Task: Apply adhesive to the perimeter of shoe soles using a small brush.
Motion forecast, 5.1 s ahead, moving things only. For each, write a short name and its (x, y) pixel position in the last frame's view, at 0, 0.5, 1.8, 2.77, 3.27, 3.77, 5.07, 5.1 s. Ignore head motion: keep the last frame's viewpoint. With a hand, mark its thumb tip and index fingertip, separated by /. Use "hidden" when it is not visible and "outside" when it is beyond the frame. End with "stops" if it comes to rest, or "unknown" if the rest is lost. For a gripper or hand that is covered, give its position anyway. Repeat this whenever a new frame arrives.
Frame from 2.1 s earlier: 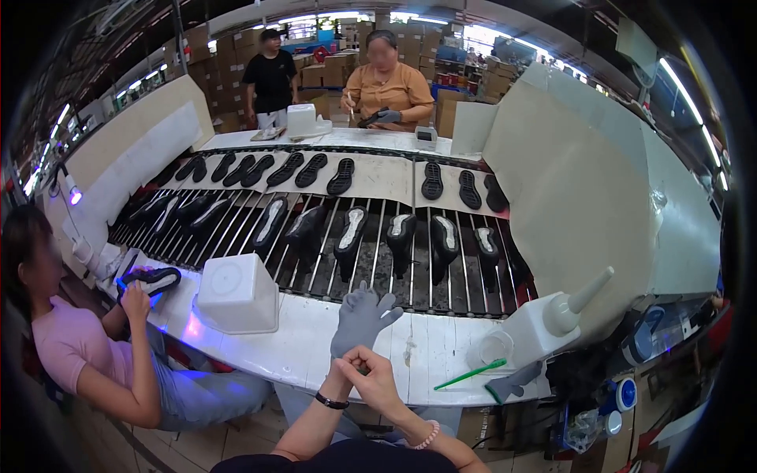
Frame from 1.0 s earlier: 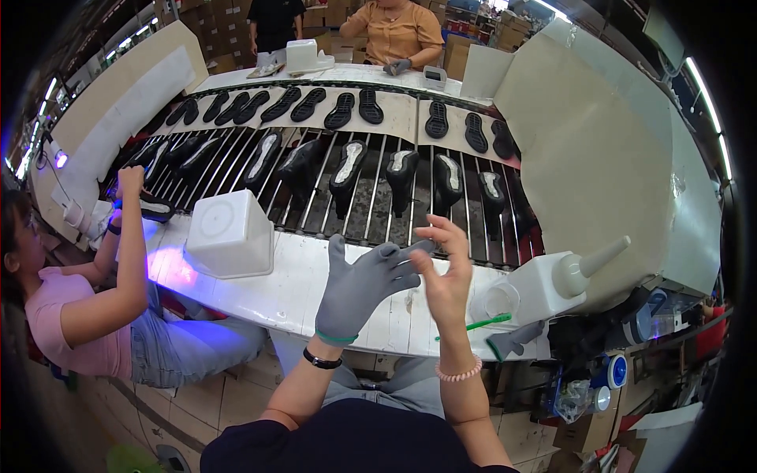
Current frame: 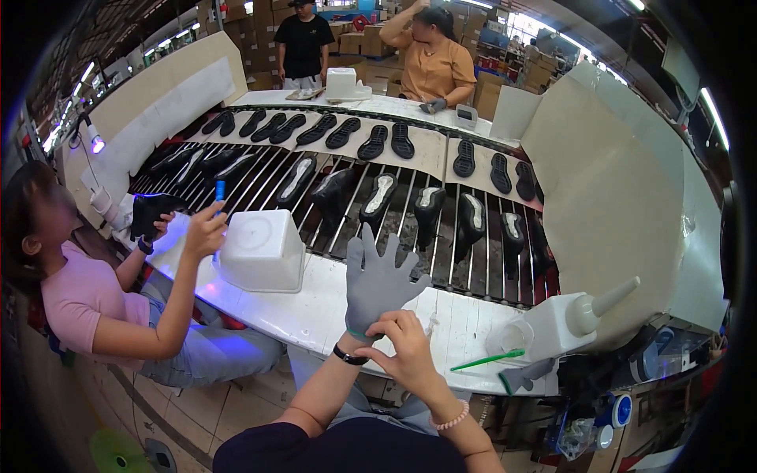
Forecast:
left hand: (351, 246)/(373, 224) (363, 260)/(398, 244) (481, 413)/(510, 346) (455, 389)/(462, 362) (417, 411)/(429, 393) (284, 192)/(281, 195) (421, 380)/(437, 355) (423, 380)/(439, 355)
right hand: (366, 346)/(377, 333) (380, 347)/(388, 345) (468, 394)/(492, 315) (413, 380)/(403, 329) (377, 420)/(383, 415) (372, 378)/(384, 385) (413, 348)/(407, 332) (412, 349)/(409, 332)

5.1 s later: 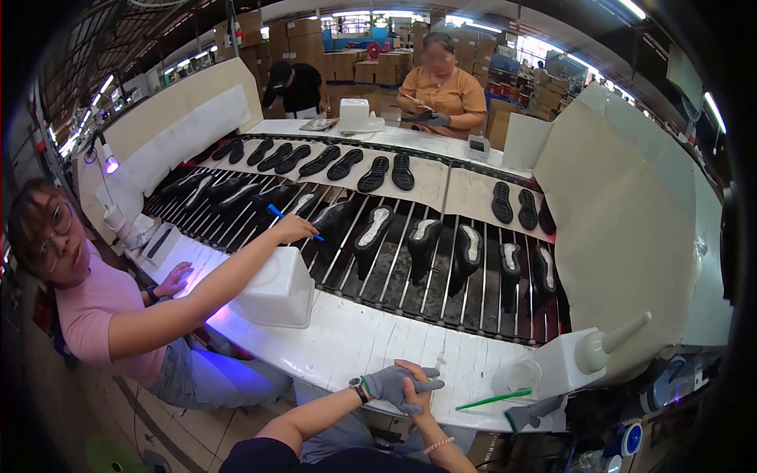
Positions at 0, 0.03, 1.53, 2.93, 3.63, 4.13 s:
green toothbrush: (493, 400) (493, 400) (493, 400) (499, 401) (529, 392) (529, 388)
black ankle boot with white underside: (466, 253) (466, 253) (466, 253) (367, 367) (374, 379) (378, 381)
left hand: (413, 411)/(431, 386) (415, 411)/(433, 387) (422, 348)/(419, 330) (390, 379)/(377, 357) (388, 385)/(383, 365) (398, 391)/(387, 366)
right hand: (404, 379)/(399, 363) (404, 380)/(402, 363) (458, 277)/(472, 275) (498, 405)/(500, 401) (533, 405)/(538, 401) (530, 399)/(531, 396)

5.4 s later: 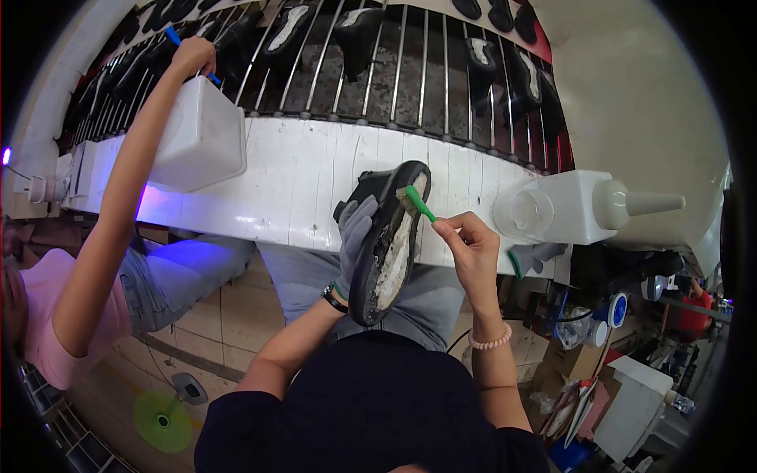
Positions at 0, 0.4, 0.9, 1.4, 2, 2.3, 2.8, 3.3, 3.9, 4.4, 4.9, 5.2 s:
green toothbrush: (427, 212) (440, 197) (444, 187) (425, 263) (414, 295) (423, 272) (451, 238) (447, 202) (448, 192) (538, 237) (531, 245) (514, 211)
black ankle boot with white underside: (388, 242) (390, 247) (391, 243) (388, 241) (392, 240) (393, 236) (401, 225) (408, 203) (400, 191) (370, 162) (356, 220) (396, 238)
left hand: (392, 252)/(370, 221) (400, 249)/(376, 227) (404, 251)/(372, 224) (400, 252)/(375, 213) (416, 266)/(397, 204) (406, 274)/(408, 201) (411, 272)/(425, 197) (396, 244)/(423, 202) (390, 229)/(420, 188) (369, 188)/(374, 155) (338, 188)/(381, 197) (389, 199)/(421, 209)
right hand: (438, 228)/(441, 231) (449, 209)/(453, 217) (451, 200)/(456, 207) (432, 268)/(435, 264) (424, 295)/(429, 284) (438, 272)/(443, 258) (456, 246)/(464, 239) (462, 208)/(473, 197) (459, 201)/(474, 194) (534, 249)/(540, 249) (529, 244)/(520, 242) (515, 222)/(507, 216)

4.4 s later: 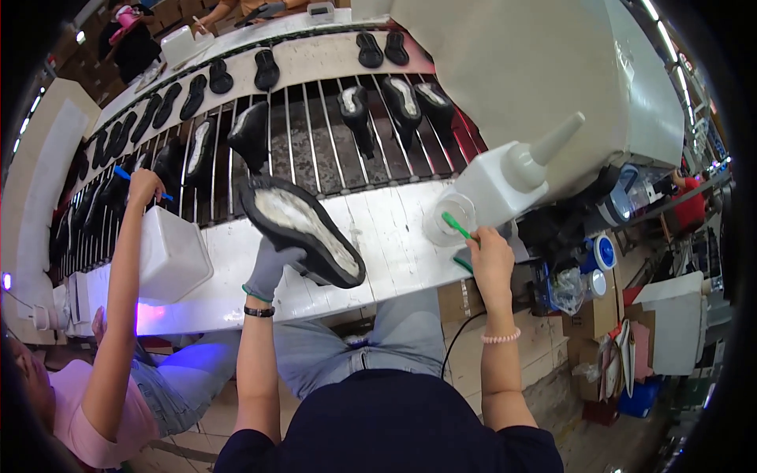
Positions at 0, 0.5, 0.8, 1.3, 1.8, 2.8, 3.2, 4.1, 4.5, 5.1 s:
green toothbrush: (461, 231) (464, 241) (412, 220) (388, 261) (370, 218) (398, 281) (382, 246) (401, 303) (396, 295) (396, 295)
black ankle boot with white underside: (302, 232) (305, 284) (340, 287) (349, 284) (356, 284) (341, 276) (344, 269) (367, 307) (380, 328) (376, 332)
left hand: (300, 254)/(297, 226) (273, 263)/(312, 258) (309, 257)/(343, 254) (321, 264)/(339, 252) (356, 284)/(337, 246) (324, 260)/(333, 240) (321, 248)/(330, 231) (357, 253)/(385, 265) (400, 318)/(414, 302) (391, 312)/(407, 295)
right hand: (470, 242)/(476, 239) (467, 240)/(460, 242) (425, 229)/(418, 227) (397, 265)/(401, 258) (383, 223)/(390, 220) (410, 281)/(413, 269) (401, 253)/(406, 243) (413, 301)/(412, 285) stops

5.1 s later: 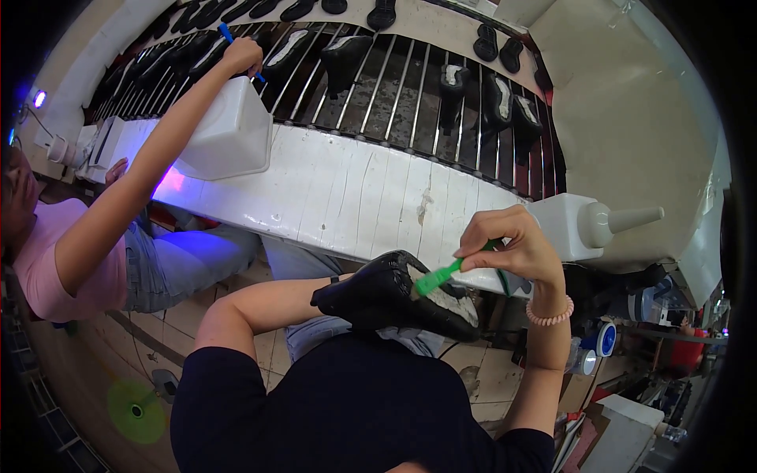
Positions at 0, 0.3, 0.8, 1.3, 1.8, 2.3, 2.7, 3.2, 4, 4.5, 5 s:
green toothbrush: (450, 270) (475, 197) (518, 166) (477, 161) (449, 202) (479, 251) (476, 261) (470, 239) (486, 237) (507, 121) (531, 107)
black ankle boot with white underside: (399, 297) (415, 253) (403, 184) (419, 195) (414, 193) (363, 155) (364, 207) (372, 192) (394, 76) stops
left hand: (424, 284)/(443, 276) (432, 217)/(446, 224) (401, 183)/(356, 140) (400, 221)/(388, 213) (401, 211)/(390, 194) (367, 179)/(356, 153) (339, 192)/(315, 161) (356, 254)/(339, 185) (393, 112)/(366, 103) (392, 169)/(380, 145) (394, 166)/(390, 148)
right hand: (463, 277)/(468, 262) (484, 207)/(492, 198) (517, 187)/(524, 173) (489, 177)/(490, 167) (462, 212)/(465, 201) (476, 265)/(480, 254) (477, 275)/(480, 268) (472, 254)/(473, 247) (488, 254)/(487, 247) (489, 123)/(503, 129) (503, 109)/(521, 120)

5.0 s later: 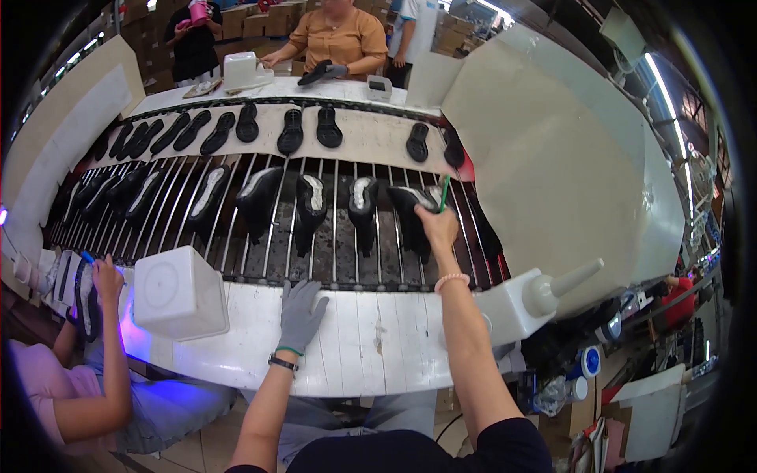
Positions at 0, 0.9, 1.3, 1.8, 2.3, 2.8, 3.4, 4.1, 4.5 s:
green toothbrush: (444, 196) (469, 337) (473, 336) (384, 388) (390, 363) (394, 326) (397, 394) (401, 404) (403, 335)
black ankle boot with white underside: (412, 214) (311, 368) (329, 377) (350, 382) (363, 384) (366, 384) (364, 388) (375, 401) (385, 361)
left hand: (325, 302)/(318, 285) (331, 370)/(316, 349) (344, 384)/(326, 362) (357, 387)/(333, 362) (370, 387)/(335, 367) (374, 379)/(347, 364) (376, 380)/(359, 365) (394, 406)/(389, 356) (374, 382)/(390, 350)
right hand: (417, 209)/(437, 212) (476, 346)/(480, 346) (475, 342)/(474, 341) (393, 390)/(390, 382) (395, 368)/(397, 368) (404, 334)/(409, 336) (401, 396)/(403, 392) (407, 407)/(409, 397) (416, 338)/(421, 332)

